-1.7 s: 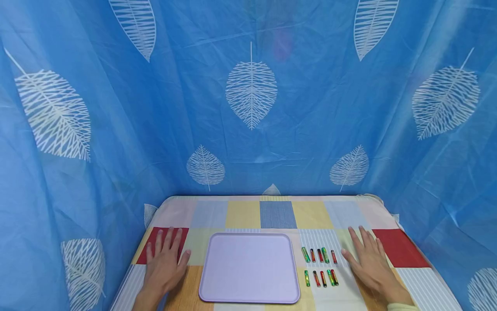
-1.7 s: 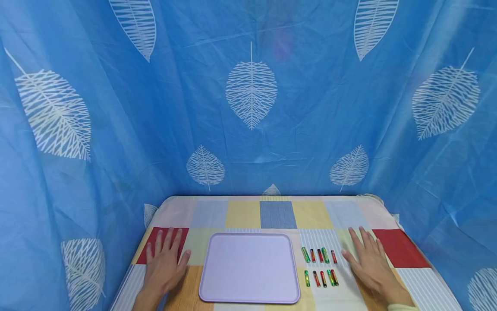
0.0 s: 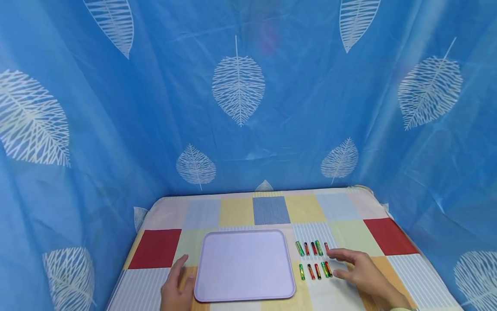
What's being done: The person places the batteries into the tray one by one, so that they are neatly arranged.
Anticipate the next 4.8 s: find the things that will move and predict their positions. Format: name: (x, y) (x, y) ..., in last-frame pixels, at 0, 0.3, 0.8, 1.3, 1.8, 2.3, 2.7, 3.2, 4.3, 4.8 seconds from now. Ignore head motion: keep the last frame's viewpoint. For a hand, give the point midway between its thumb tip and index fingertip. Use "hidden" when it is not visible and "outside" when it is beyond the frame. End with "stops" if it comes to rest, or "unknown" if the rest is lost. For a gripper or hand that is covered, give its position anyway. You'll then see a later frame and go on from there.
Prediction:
red and black battery: (328, 269) (328, 269) (328, 269) (330, 264) (311, 254) (286, 249) (267, 247) (239, 251) (203, 265) (200, 265)
left hand: (189, 267) (195, 272) (198, 280) stops
right hand: (331, 265) (328, 269) (329, 271) (330, 266) (313, 254) (288, 249) (268, 248) (240, 250) (201, 266) (199, 266)

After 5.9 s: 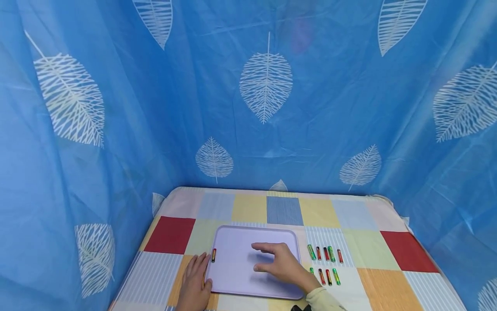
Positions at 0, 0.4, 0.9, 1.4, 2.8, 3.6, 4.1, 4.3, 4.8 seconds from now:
green and gold battery: (336, 276) (336, 276) (336, 276) (336, 276) (338, 276) (326, 265) (302, 257) (293, 255) (274, 254)
right hand: (254, 259) (281, 259) (306, 267) (325, 271) (337, 279) (326, 268) (302, 259) (293, 257) (273, 255)

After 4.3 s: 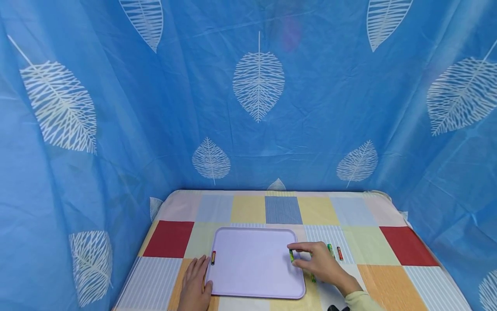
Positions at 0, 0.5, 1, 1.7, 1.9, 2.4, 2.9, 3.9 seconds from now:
green and gold battery: (291, 255) (272, 254) (250, 253) (225, 254) (222, 255) (218, 257) stops
right hand: (292, 257) (272, 256) (250, 253) (225, 255) (221, 256) (217, 257) stops

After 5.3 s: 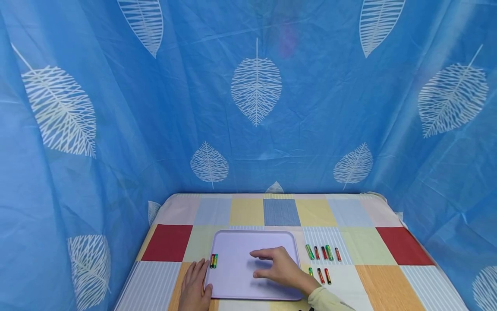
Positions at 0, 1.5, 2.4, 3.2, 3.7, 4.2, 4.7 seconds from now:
red and black battery: (328, 276) (328, 276) (329, 276) (322, 269) (299, 264) (278, 261) (258, 260)
right hand: (253, 267) (322, 276) (327, 280) (322, 273) (299, 265) (278, 263) (258, 261)

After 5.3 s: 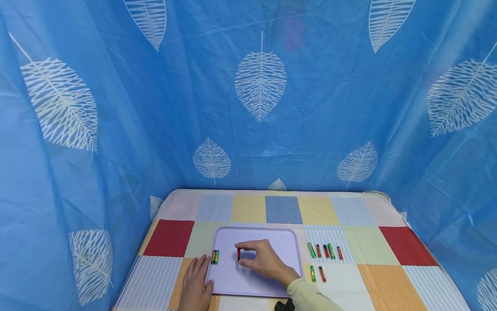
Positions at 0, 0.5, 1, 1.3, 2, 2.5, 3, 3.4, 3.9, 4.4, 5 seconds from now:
red and black battery: (238, 255) (227, 254) (221, 255) stops
right hand: (239, 256) (226, 256) (219, 258) (218, 258) (217, 259) (219, 259) (228, 260) (241, 261) (265, 264) (290, 271) (312, 273)

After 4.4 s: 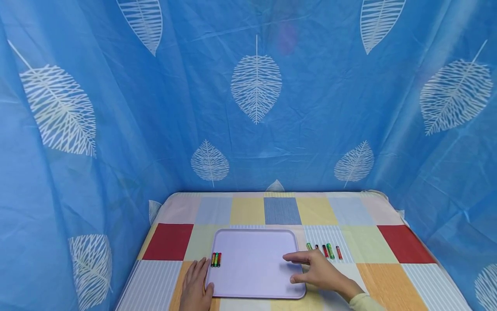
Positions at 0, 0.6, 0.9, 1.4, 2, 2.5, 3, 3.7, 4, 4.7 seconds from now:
red and black battery: (321, 273) (321, 273) (321, 273) (324, 273) (320, 269) (294, 261) (270, 259) (243, 258) (234, 257) (223, 259)
right hand: (289, 271) (311, 272) (318, 275) (321, 276) (319, 272) (295, 262) (271, 260) (243, 259) (233, 258) (222, 261)

